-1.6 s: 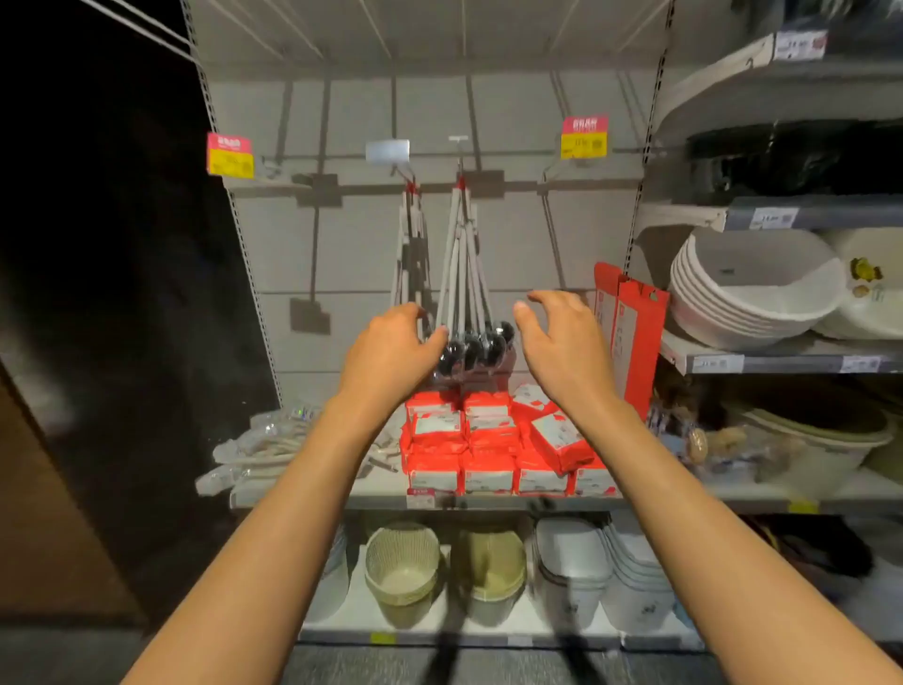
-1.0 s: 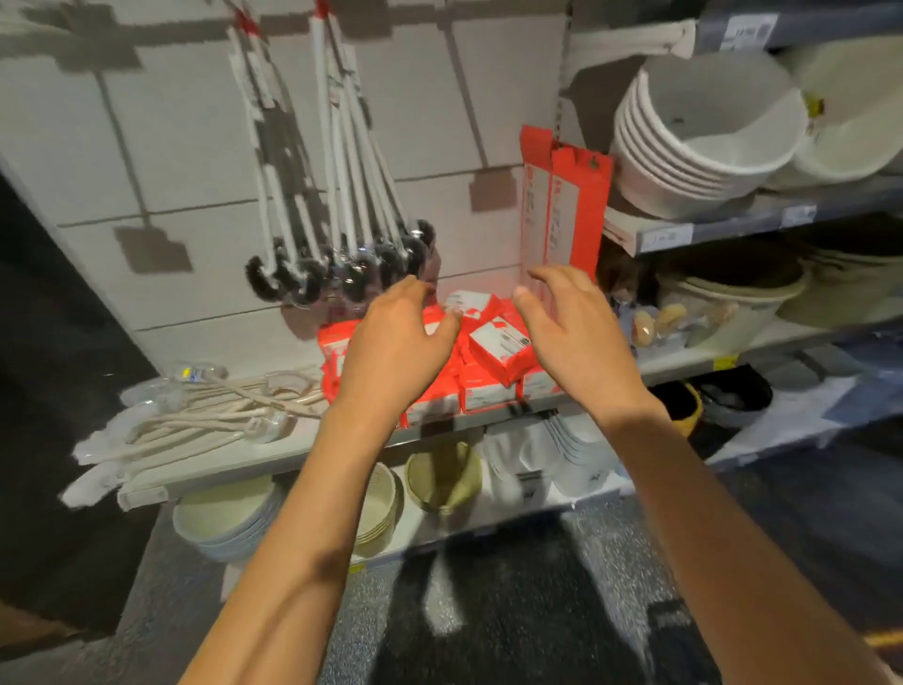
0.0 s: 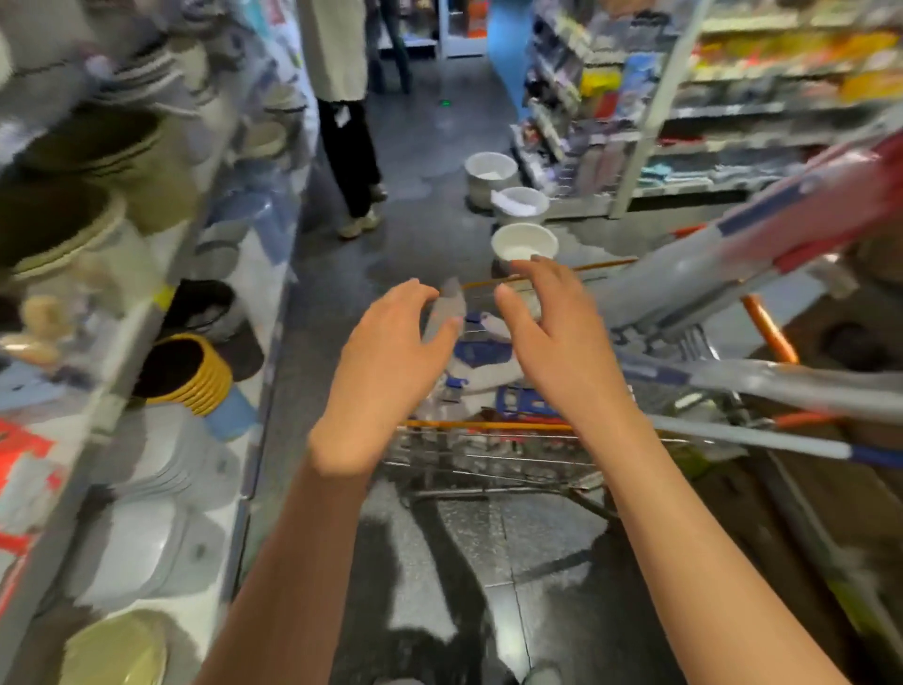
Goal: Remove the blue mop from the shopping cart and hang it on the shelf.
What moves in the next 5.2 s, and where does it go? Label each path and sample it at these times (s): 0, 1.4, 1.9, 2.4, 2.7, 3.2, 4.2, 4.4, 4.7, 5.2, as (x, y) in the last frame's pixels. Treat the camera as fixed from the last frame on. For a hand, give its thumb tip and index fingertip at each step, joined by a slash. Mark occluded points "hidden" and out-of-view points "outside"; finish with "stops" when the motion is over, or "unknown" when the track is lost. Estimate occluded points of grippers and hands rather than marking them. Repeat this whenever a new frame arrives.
blue and white sponge mop in plastic sleeve: (691, 376) (750, 356) (738, 370) (743, 362) (750, 327) (778, 319) (234, 637) (158, 671) (107, 623) (39, 510)
left hand: (453, 315)/(437, 293) (695, 341)/(686, 351) (645, 350)/(649, 369) (642, 353)/(647, 354) (628, 317)/(625, 316) (582, 295)/(563, 295) outside outside outside outside
right hand: (499, 286)/(507, 263) (778, 325)/(776, 312) (732, 375)/(721, 382) (739, 362)/(750, 381) (745, 324)/(753, 344) (738, 321)/(787, 330) (335, 555)/(344, 576) (246, 517)/(205, 533) outside unknown

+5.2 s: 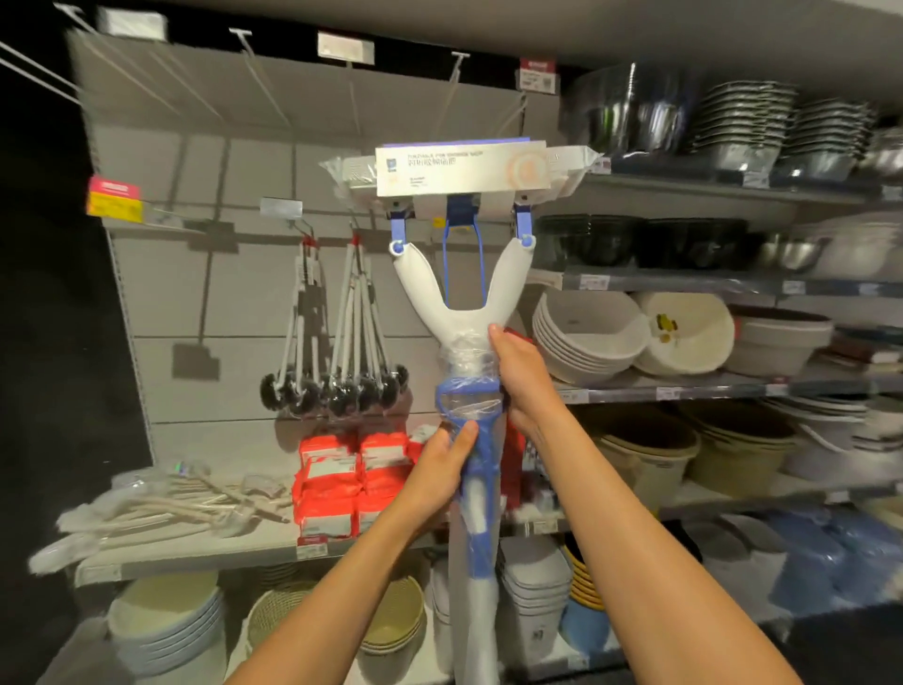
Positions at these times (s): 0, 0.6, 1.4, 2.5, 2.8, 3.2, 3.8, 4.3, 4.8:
blue and white sponge mop in plastic sleeve: (477, 516) (457, 447) (465, 370) (518, 291) (509, 277) (511, 270) (509, 279) (505, 279) (496, 276)
left hand: (485, 415)/(494, 429) (423, 289)/(430, 296) (439, 234)/(438, 229) (507, 191)/(489, 171) (501, 177)/(484, 157) (501, 172)/(489, 153) (495, 189)/(486, 185) (496, 193)/(492, 193) (485, 197)/(483, 196)
right hand: (487, 328)/(470, 338) (470, 322)/(457, 335) (487, 260)/(489, 246) (548, 203)/(567, 179) (538, 192)/(555, 170) (540, 185)/(558, 164) (534, 193)/(547, 173) (532, 187)/(544, 172) (517, 191)/(527, 179)

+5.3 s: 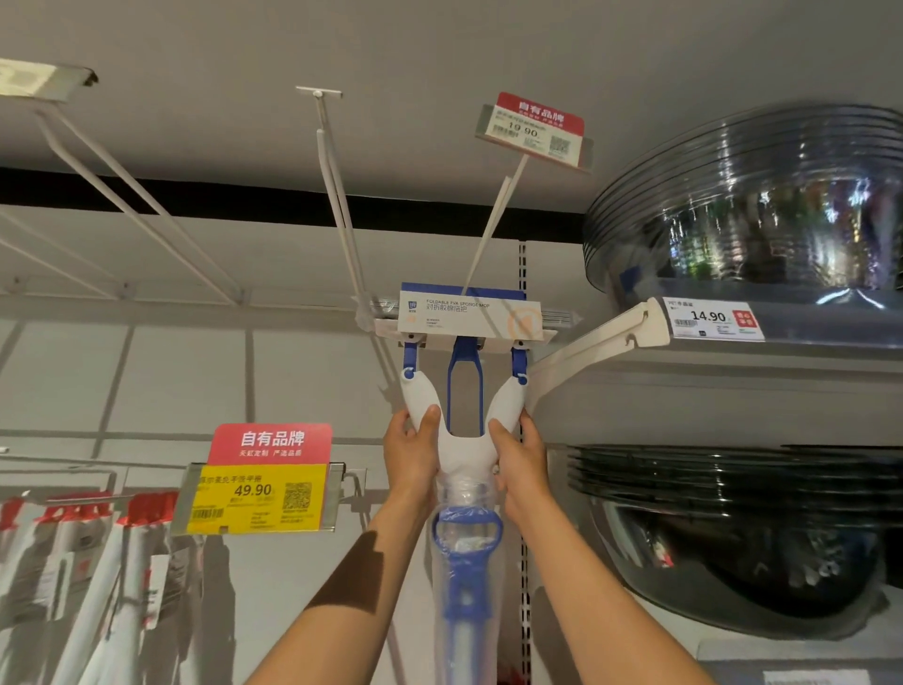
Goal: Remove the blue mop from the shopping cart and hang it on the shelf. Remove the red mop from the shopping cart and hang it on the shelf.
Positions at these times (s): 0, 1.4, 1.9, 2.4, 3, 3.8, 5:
blue and white sponge mop in plastic sleeve: (467, 579) (446, 595) (440, 624) stops
left hand: (434, 408)/(427, 406) (425, 441)/(436, 444) (471, 474)/(457, 441) outside/(471, 606) outside unknown
right hand: (491, 423)/(508, 401) (482, 445)/(485, 434) (526, 455)/(523, 423) outside/(601, 567) unknown

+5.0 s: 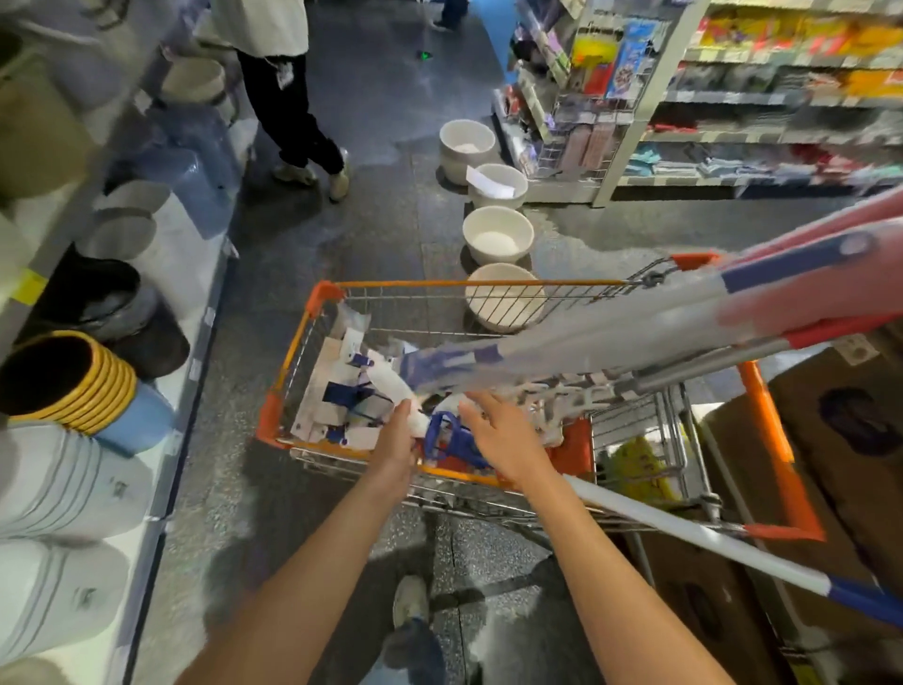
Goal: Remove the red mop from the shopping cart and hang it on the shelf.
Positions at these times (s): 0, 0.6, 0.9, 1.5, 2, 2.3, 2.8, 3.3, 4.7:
blue and white sponge mop with bare pole: (571, 486) (554, 483) (568, 480) (519, 454) (459, 571) outside hidden hidden hidden
left hand: (409, 403)/(426, 411) (399, 396)/(426, 412) (404, 399)/(432, 409) (389, 393)/(417, 382) (79, 494)/(132, 440) outside unknown
right hand: (464, 406)/(466, 395) (443, 403)/(440, 411) (452, 404)/(446, 408) (457, 370)/(442, 375) (287, 432)/(264, 428) outside unknown

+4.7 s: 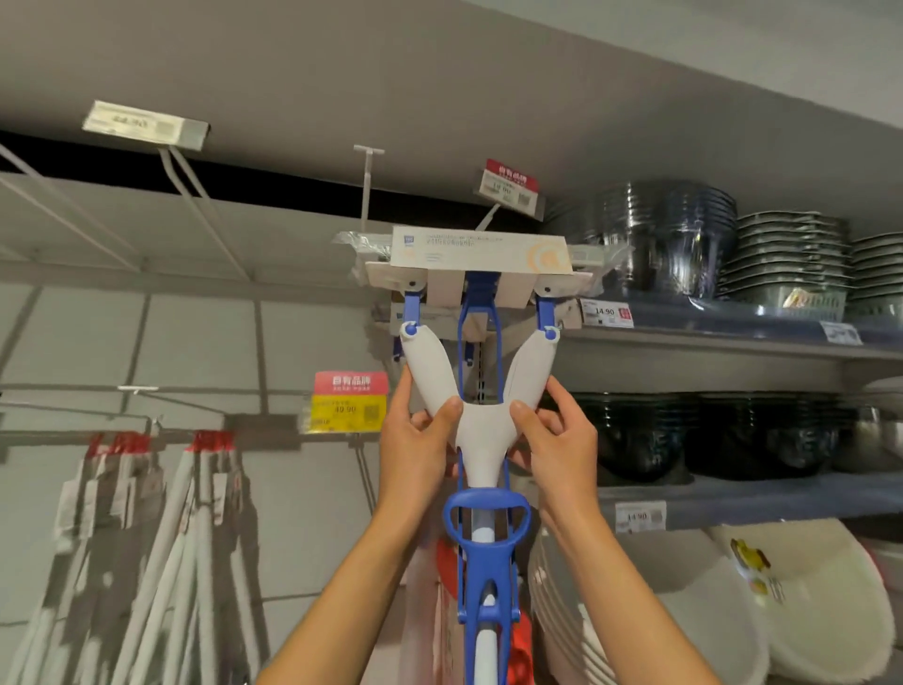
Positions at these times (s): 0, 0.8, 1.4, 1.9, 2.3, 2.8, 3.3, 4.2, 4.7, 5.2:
blue and white sponge mop with bare pole: (487, 586) (489, 506) (487, 508) (487, 510) (482, 501) (480, 490) (477, 491) (464, 495) (442, 494) (436, 507)
left hand: (457, 400)/(417, 355) (473, 400)/(430, 354) (476, 403)/(426, 355) (491, 408)/(429, 360) (468, 393)/(423, 342) (471, 367)/(422, 325) (451, 358)/(424, 322) (434, 382)/(437, 385) (420, 385)/(427, 392) (419, 398)/(425, 402)
right hand: (514, 406)/(541, 371) (513, 400)/(534, 364) (518, 408)/(547, 370) (518, 399)/(559, 349) (512, 387)/(550, 337) (512, 372)/(553, 327) (505, 369)/(539, 327) (476, 377)/(493, 351) (461, 380)/(477, 363) (454, 394)/(466, 381)

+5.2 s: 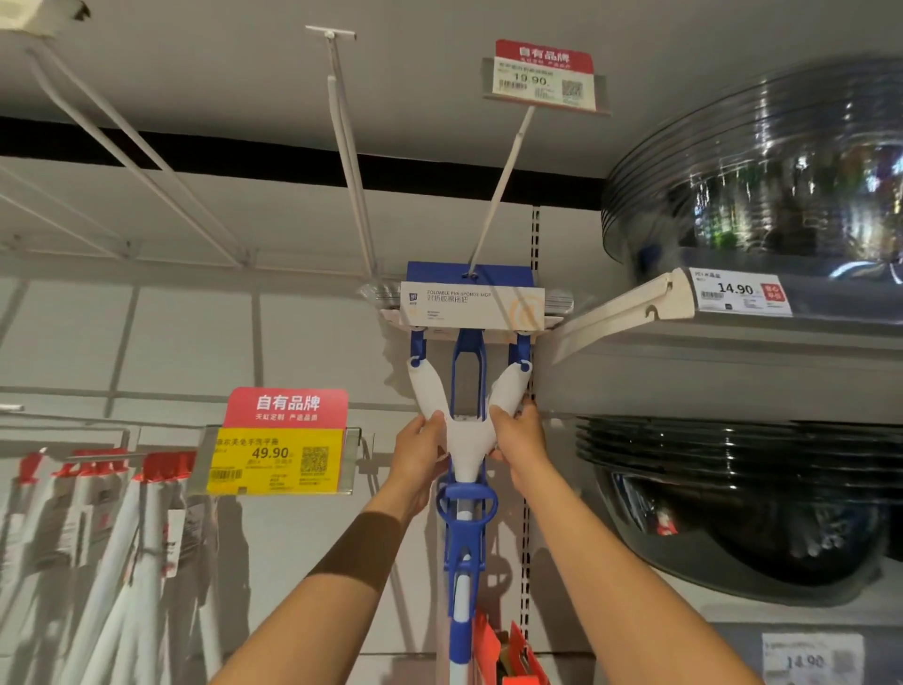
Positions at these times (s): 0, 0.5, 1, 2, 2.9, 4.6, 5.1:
blue and white sponge mop with bare pole: (463, 565) (451, 616) (451, 616) hidden hidden hidden hidden
left hand: (438, 417)/(449, 422) (432, 458)/(450, 452) outside unknown
right hand: (488, 412)/(506, 394) (498, 450)/(492, 443) outside unknown

